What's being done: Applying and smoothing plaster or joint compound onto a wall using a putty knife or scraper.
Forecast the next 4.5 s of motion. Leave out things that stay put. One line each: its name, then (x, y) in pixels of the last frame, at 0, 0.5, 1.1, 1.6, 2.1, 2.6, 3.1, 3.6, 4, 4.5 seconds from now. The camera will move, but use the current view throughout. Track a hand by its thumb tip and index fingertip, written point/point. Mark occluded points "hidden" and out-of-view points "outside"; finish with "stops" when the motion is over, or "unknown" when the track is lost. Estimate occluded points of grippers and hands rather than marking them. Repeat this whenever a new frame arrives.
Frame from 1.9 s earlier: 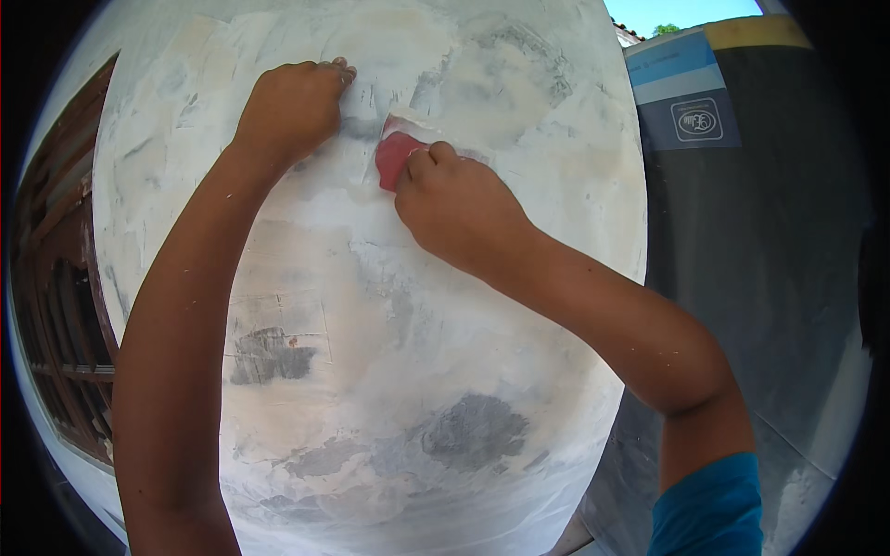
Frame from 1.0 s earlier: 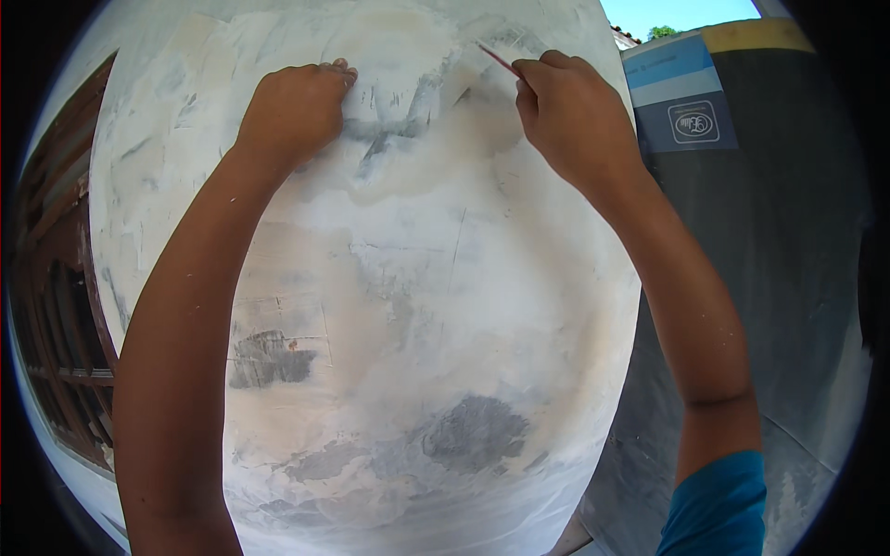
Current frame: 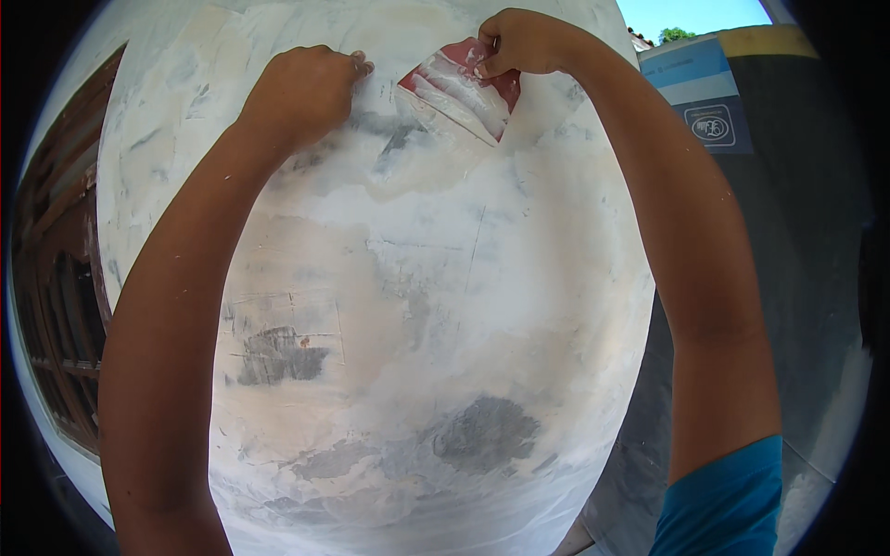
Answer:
red plastic putty scraper: (462, 89) (526, 12) (459, 76) (475, 74) (444, 107) (489, 44) (464, 62) (437, 66) (427, 73) (510, 30)
left hand: (322, 86)/(353, 67) (328, 84)/(356, 68) (318, 82)/(353, 62) (324, 76)/(365, 58) (328, 74)/(366, 57) (345, 73)/(360, 65) (347, 72)/(359, 66) (341, 73)/(361, 65) (328, 73)/(356, 58) (330, 72)/(357, 63)
right hand: (476, 64)/(484, 59) outside (518, 109)/(498, 86) (522, 109)/(504, 97) (491, 137)/(483, 125) (515, 75)/(513, 70) (510, 93)/(501, 86) (489, 97)/(484, 91) (485, 109)/(490, 103) (539, 46)/(536, 40)

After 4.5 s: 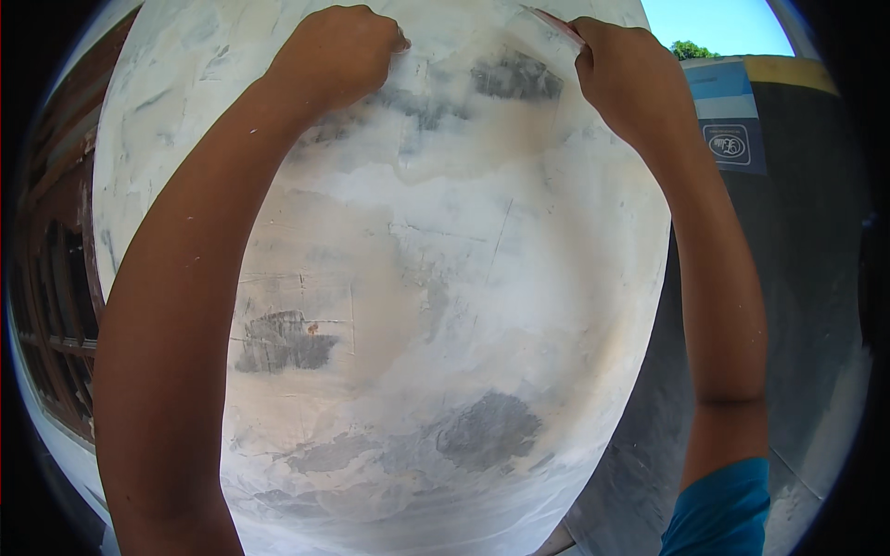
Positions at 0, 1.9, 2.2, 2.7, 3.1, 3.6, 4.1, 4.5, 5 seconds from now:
red plastic putty scraper: (558, 26) (587, 10) (447, 171) (533, 65) (586, 80) (508, 265) (411, 354) (550, 91) (648, 75)
left hand: (363, 43)/(390, 39) (374, 48)/(401, 41) (361, 52)/(386, 44) (368, 50)/(387, 43) (367, 52)/(388, 43) (359, 51)/(387, 39) (365, 49)/(392, 37) (358, 49)/(393, 37) (382, 43)/(402, 35)
right hand: (586, 46)/(581, 39) (594, 38)/(589, 33) (478, 221)/(468, 187) (544, 119)/(542, 109) (613, 129)/(605, 107) (552, 307)/(546, 277) (437, 366)/(424, 333) (563, 150)/(561, 123) (659, 111)/(654, 92)

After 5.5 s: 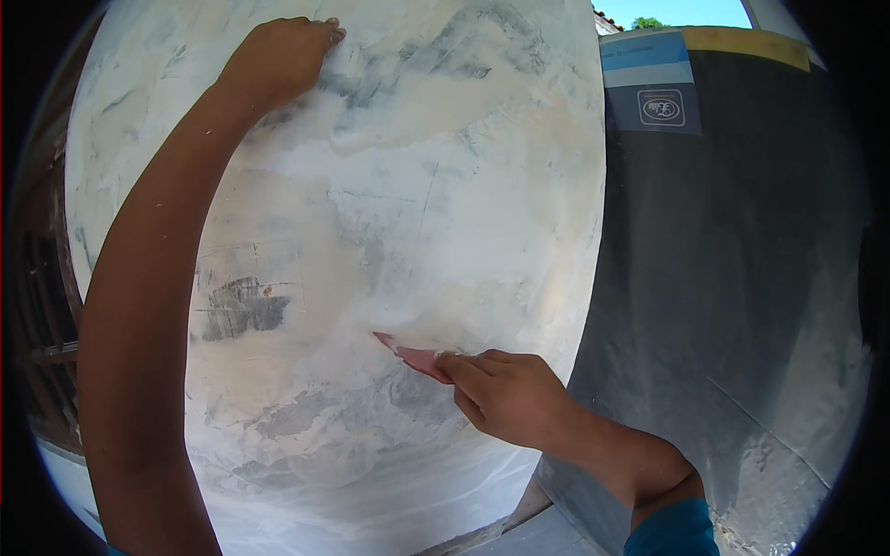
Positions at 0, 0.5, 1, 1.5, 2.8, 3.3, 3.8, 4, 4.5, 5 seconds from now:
red plastic putty scraper: (420, 359) (482, 171) (476, 468) outside outside outside outside outside outside outside
left hand: (304, 46)/(333, 29) (248, 156)/(310, 93) (364, 555)/(354, 514) outside outside outside outside stops
right hand: (474, 358)/(460, 325) (480, 214)/(486, 184) (502, 490)/(496, 477) outside outside outside outside outside outside outside

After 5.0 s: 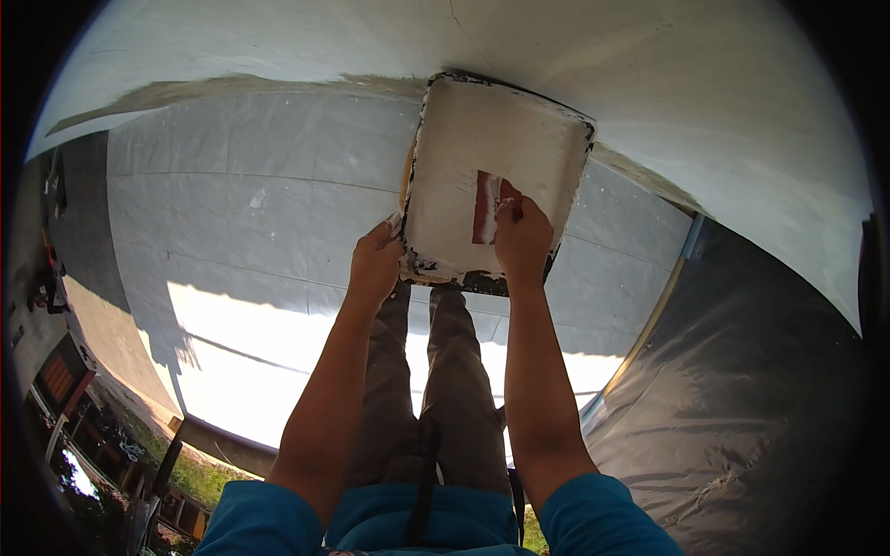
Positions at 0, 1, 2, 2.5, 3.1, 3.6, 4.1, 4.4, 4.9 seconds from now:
red plastic putty scraper: (494, 208) (480, 191) (438, 203) (447, 200) (499, 196) (513, 195) (539, 213) (558, 214) (647, 198)
left hand: (395, 244)/(397, 218) (396, 246)/(397, 219) (396, 241)/(398, 218) (396, 241)/(398, 215) (398, 241)/(399, 217) (397, 244)/(400, 221) (387, 255)/(387, 218) (394, 236)/(399, 227) (444, 185)/(445, 174)
right hand: (507, 204)/(511, 213) (490, 210)/(492, 200) (450, 204)/(445, 205) (463, 200)/(458, 194) (514, 214)/(515, 203) (528, 210)/(527, 200) (558, 230)/(555, 212) (582, 238)/(581, 215) (656, 229)/(657, 212)

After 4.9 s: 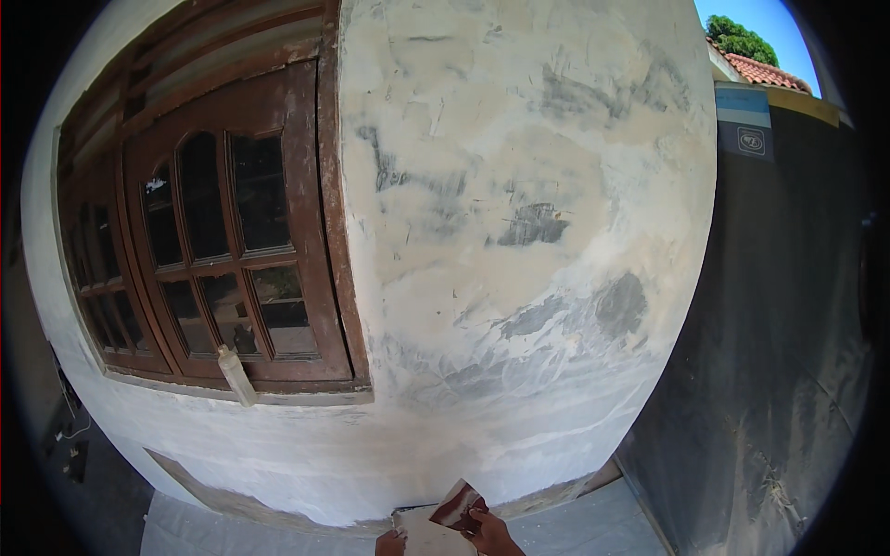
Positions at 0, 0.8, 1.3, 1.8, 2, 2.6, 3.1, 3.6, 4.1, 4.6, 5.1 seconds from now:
red plastic putty scraper: (459, 507) (547, 128) (484, 102) (515, 57) (476, 120) (517, 76) (515, 61) (486, 82) (504, 79) (499, 102) (485, 120)
left hand: (403, 535)/(404, 535) (343, 142)/(347, 131) (348, 81)/(345, 73) (352, 86)/(352, 70) (352, 87)/(352, 72) (348, 88)/(349, 78) (346, 88)/(350, 70) stops
right hand: (469, 512)/(469, 508) (571, 128)/(565, 128) (480, 130)/(482, 115) (521, 84)/(526, 78) (478, 150)/(477, 127) (538, 71)/(545, 61) (522, 91)/(524, 86) (513, 119)/(509, 106) (518, 124)/(519, 118) (510, 146)/(505, 125) (494, 159)/(491, 135)

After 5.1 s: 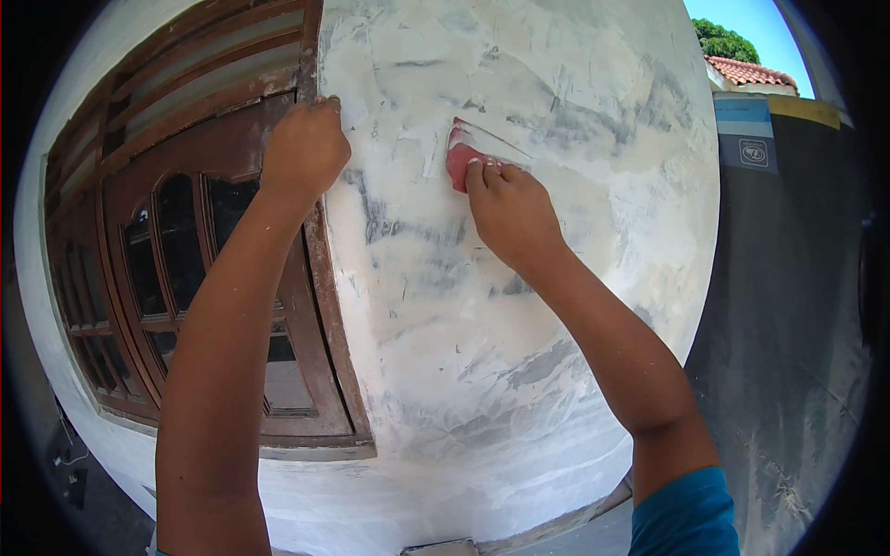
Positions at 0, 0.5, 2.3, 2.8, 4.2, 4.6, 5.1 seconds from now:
red plastic putty scraper: (476, 154) (470, 181) (457, 198) (415, 346) (462, 151) (463, 234) (458, 222)
right hand: (488, 198)/(484, 171) (477, 222)/(471, 189) (495, 233)/(480, 207) (441, 365)/(424, 340) (498, 188)/(488, 163) (482, 261)/(470, 231) (469, 258)/(458, 226)

